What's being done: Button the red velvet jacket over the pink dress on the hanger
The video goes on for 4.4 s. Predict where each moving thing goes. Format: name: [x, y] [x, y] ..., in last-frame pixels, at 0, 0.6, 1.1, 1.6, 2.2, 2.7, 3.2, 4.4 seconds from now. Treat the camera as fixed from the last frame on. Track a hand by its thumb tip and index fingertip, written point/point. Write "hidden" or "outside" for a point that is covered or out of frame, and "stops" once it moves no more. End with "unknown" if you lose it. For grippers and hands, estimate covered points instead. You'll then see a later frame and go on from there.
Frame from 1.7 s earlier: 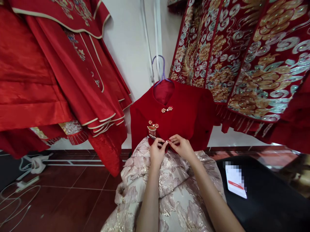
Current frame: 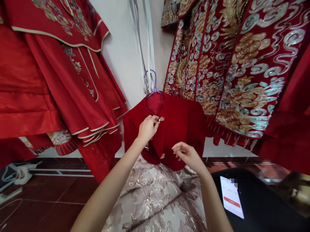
red velvet jacket: [166, 129] [166, 127] [165, 127] [163, 114] [158, 111] [157, 111] [160, 115] [137, 153]
pink floral brocade dress: [156, 197] [156, 197] [156, 197] [156, 197] [156, 197] [156, 197] [156, 197] [164, 180]
left hand: [160, 123]/[161, 121] [160, 120]/[160, 121] [149, 129]/[148, 128] [145, 132]/[143, 128] [123, 124]/[121, 121] [123, 127]/[118, 118] [128, 125]/[122, 123] [126, 118]/[125, 122]
right hand: [175, 151]/[174, 150] [178, 148]/[177, 148] [144, 120]/[160, 111] unknown

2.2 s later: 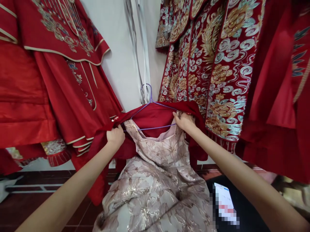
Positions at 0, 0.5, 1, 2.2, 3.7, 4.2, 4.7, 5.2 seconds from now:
red velvet jacket: [154, 120] [153, 120] [156, 123] [135, 159] stops
pink floral brocade dress: [157, 188] [157, 188] [157, 188] [161, 185] [162, 190] [158, 199] [161, 199] [160, 191]
left hand: [121, 132]/[118, 129] [120, 134]/[116, 126] [125, 133]/[119, 131] [123, 126]/[122, 130] [137, 132]/[137, 130] [135, 132]/[136, 130] [140, 135]/[140, 133] [127, 131]/[124, 131]
right hand: [174, 113]/[181, 116] [177, 110]/[182, 116] [181, 108]/[184, 117] [187, 115]/[187, 118] [192, 142]/[193, 125] [197, 136]/[206, 118] [174, 115]/[172, 111] [177, 113]/[180, 114]

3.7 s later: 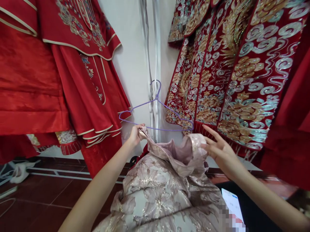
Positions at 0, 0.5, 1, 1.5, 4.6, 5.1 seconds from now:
red velvet jacket: [141, 155] [141, 155] [141, 155] [141, 155] [140, 152] [146, 144]
pink floral brocade dress: [167, 190] [163, 199] [165, 200] [164, 191] [159, 191] [159, 191]
left hand: [143, 128]/[143, 126] [142, 128]/[143, 127] [146, 131]/[146, 130] [133, 127]/[131, 127] [152, 133]/[153, 135] [149, 131]/[150, 133]
right hand: [202, 143]/[203, 126] [208, 137]/[219, 119] [183, 113]/[181, 109] [186, 111]/[190, 113] [179, 157]/[170, 152] unknown

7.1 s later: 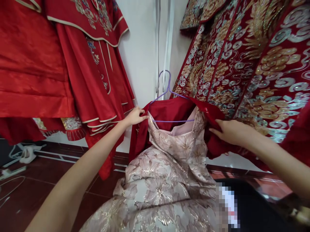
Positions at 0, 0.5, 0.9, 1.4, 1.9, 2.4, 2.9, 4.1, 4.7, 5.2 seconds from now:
red velvet jacket: [173, 113] [177, 121] [176, 124] [175, 126] [175, 126] [176, 126] [177, 126] [176, 126] [175, 129] [175, 128]
left hand: [149, 117]/[144, 118] [147, 117]/[143, 118] [170, 109]/[167, 106] [173, 122]/[169, 118] [171, 122]/[172, 120] [177, 121]/[174, 120] [175, 119]/[176, 120] [174, 134]/[177, 132] [162, 136]/[158, 129] [159, 134]/[158, 128]
right hand: [211, 129]/[216, 125] [173, 135]/[174, 136] [180, 126]/[178, 117] [180, 120]/[177, 118] [178, 118]/[174, 116] [177, 118]/[176, 115] [177, 118]/[179, 113] [181, 142]/[179, 136] [167, 142]/[166, 139] [164, 129]/[163, 127]

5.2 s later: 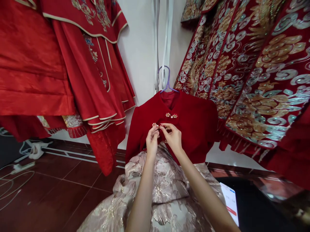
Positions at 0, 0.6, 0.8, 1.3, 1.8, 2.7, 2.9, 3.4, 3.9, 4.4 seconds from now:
left hand: [158, 132]/[157, 126] [159, 130]/[158, 126] [158, 129]/[157, 126] [157, 130]/[156, 127] [152, 139]/[153, 137] [152, 143]/[147, 138] [152, 144]/[148, 139] [152, 144]/[149, 139] [149, 144]/[149, 139] [148, 144]/[150, 141]
right hand: [163, 127]/[161, 125] [165, 127]/[162, 124] [163, 126]/[161, 124] [161, 127]/[159, 125] [171, 139]/[167, 138] [167, 148]/[167, 143] [163, 148]/[165, 143] [162, 147]/[163, 146] [153, 140]/[154, 141] [154, 146]/[153, 144]

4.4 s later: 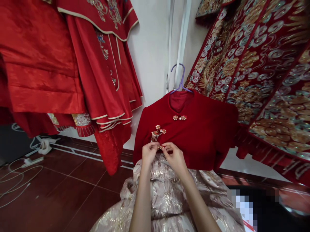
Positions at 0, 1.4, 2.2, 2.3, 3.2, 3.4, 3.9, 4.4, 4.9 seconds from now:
left hand: [157, 146]/[159, 143] [165, 152]/[164, 149] [163, 151]/[165, 150] [163, 152]/[166, 151] [163, 152]/[165, 149] [164, 151]/[164, 149] [166, 149]/[164, 149] [167, 148]/[165, 148] [161, 134]/[162, 134]
right hand: [164, 148]/[163, 147] [169, 150]/[168, 149] [169, 150]/[168, 149] [169, 150]/[168, 149] [175, 154]/[174, 150] [173, 155]/[173, 151] [171, 152]/[171, 151] [169, 152]/[170, 152] [176, 151]/[176, 155]

